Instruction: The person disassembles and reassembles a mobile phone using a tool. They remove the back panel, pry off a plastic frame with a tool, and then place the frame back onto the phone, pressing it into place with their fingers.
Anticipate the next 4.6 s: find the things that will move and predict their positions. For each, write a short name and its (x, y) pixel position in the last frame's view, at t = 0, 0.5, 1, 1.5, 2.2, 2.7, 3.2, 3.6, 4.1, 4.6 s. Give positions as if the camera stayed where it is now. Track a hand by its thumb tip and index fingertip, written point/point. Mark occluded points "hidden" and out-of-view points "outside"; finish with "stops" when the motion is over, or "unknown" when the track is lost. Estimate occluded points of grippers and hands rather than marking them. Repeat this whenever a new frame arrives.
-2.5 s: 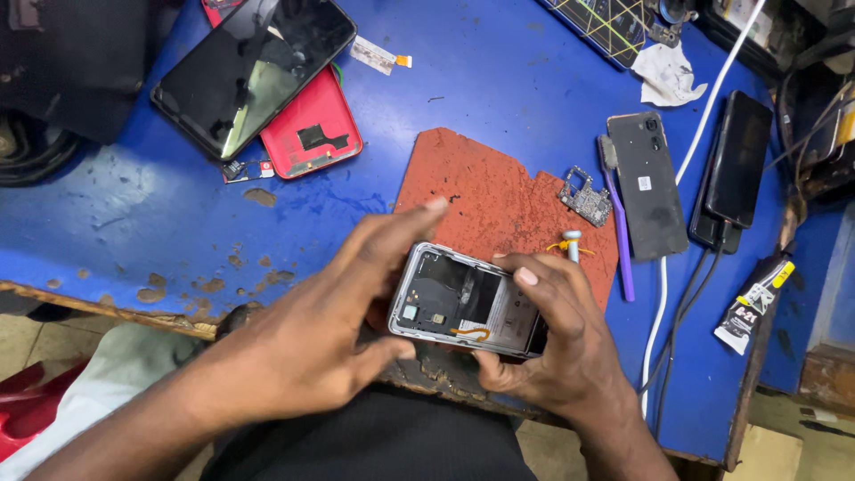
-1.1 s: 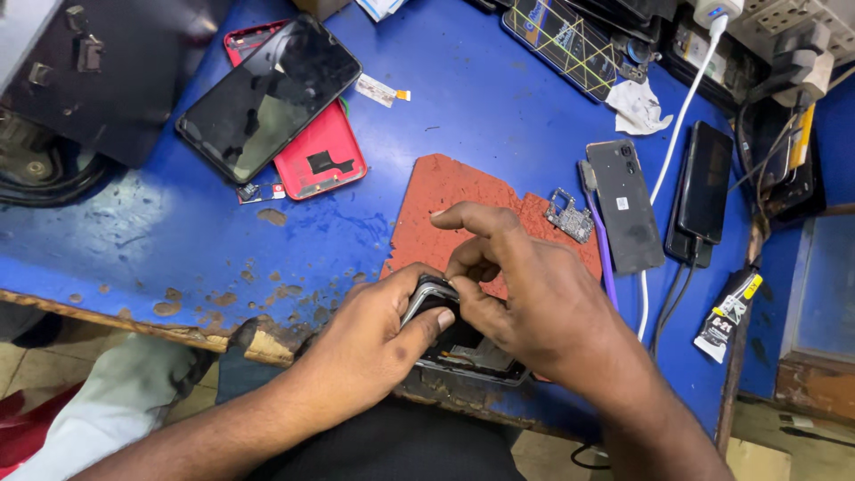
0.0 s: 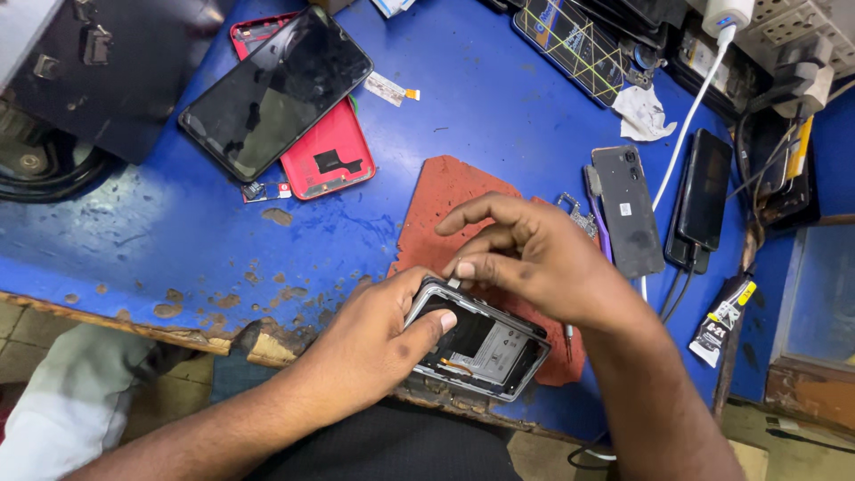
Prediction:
opened smartphone body: (477, 341) (474, 340) (466, 318) (466, 312) (467, 310) (476, 306) (482, 299) (483, 296) (498, 296) (489, 299)
silver plastic phone frame: (477, 341) (474, 340) (466, 320) (464, 313) (464, 312) (472, 308) (478, 302) (479, 307) (489, 349) (474, 382)
SIM card tray: (456, 281) (489, 209) (489, 195) stops
left hand: (449, 317)/(441, 310) (444, 320)/(429, 319) (440, 299)/(447, 280) (446, 297)/(450, 274) (450, 306)/(453, 271) (410, 292)/(407, 242) (424, 309)/(434, 238) (418, 314)/(460, 241) (407, 341)/(441, 306) (421, 344)/(451, 292)
right hand: (462, 263)/(446, 229) (499, 199)/(495, 173) (487, 350)/(499, 259) (461, 363)/(472, 270) (464, 360)/(472, 264) (474, 355)/(483, 261) (470, 356)/(500, 262) (479, 358)/(503, 303) (543, 397)/(570, 328) (556, 302)/(569, 277)

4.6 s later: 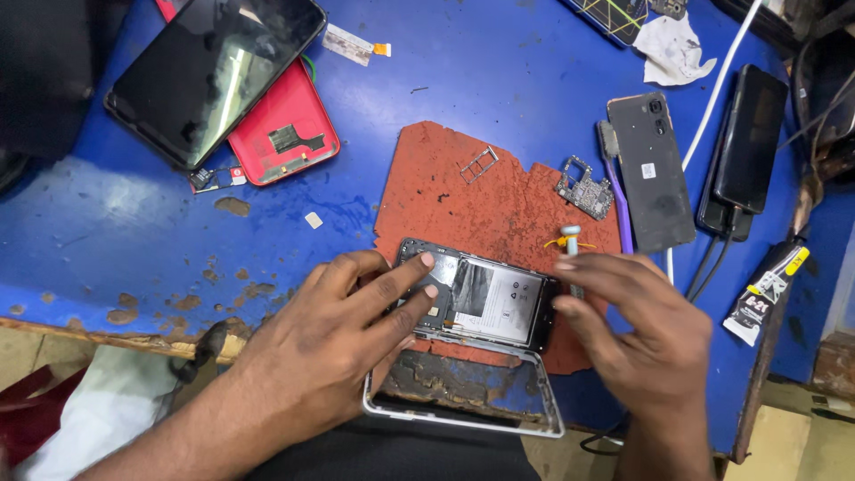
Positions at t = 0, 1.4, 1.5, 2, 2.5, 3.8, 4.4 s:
opened smartphone body: (476, 297) (448, 290) (447, 289) (446, 290) (460, 282) (454, 275) (477, 288)
left hand: (399, 350)/(429, 292) (398, 335)/(423, 284) (399, 336)/(422, 281) (393, 345)/(420, 291) (401, 337)/(424, 286) (398, 344)/(417, 251) (409, 344)/(430, 281)
right hand: (555, 296)/(572, 266) (454, 279)/(438, 245) (453, 277)/(439, 241) (458, 291)/(429, 239) (472, 326)/(449, 296) (445, 353)/(405, 314) (579, 280)/(600, 233)

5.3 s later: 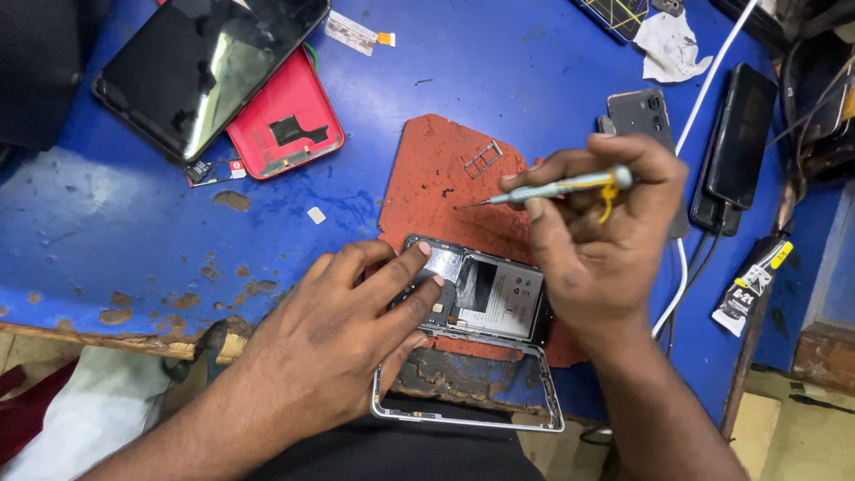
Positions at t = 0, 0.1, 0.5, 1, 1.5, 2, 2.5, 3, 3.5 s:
small screwdriver with yellow band: (558, 188) (546, 184) (566, 192) (563, 230) (561, 228) (549, 250) (527, 264) (508, 272) (534, 270)
right hand: (536, 197)/(602, 153) (522, 197)/(579, 156) (544, 204)/(605, 165) (541, 246)/(599, 211) (541, 242)/(595, 208) (530, 260)/(580, 230) (505, 270)/(547, 256) (491, 281)/(532, 264) (496, 269)/(531, 250)

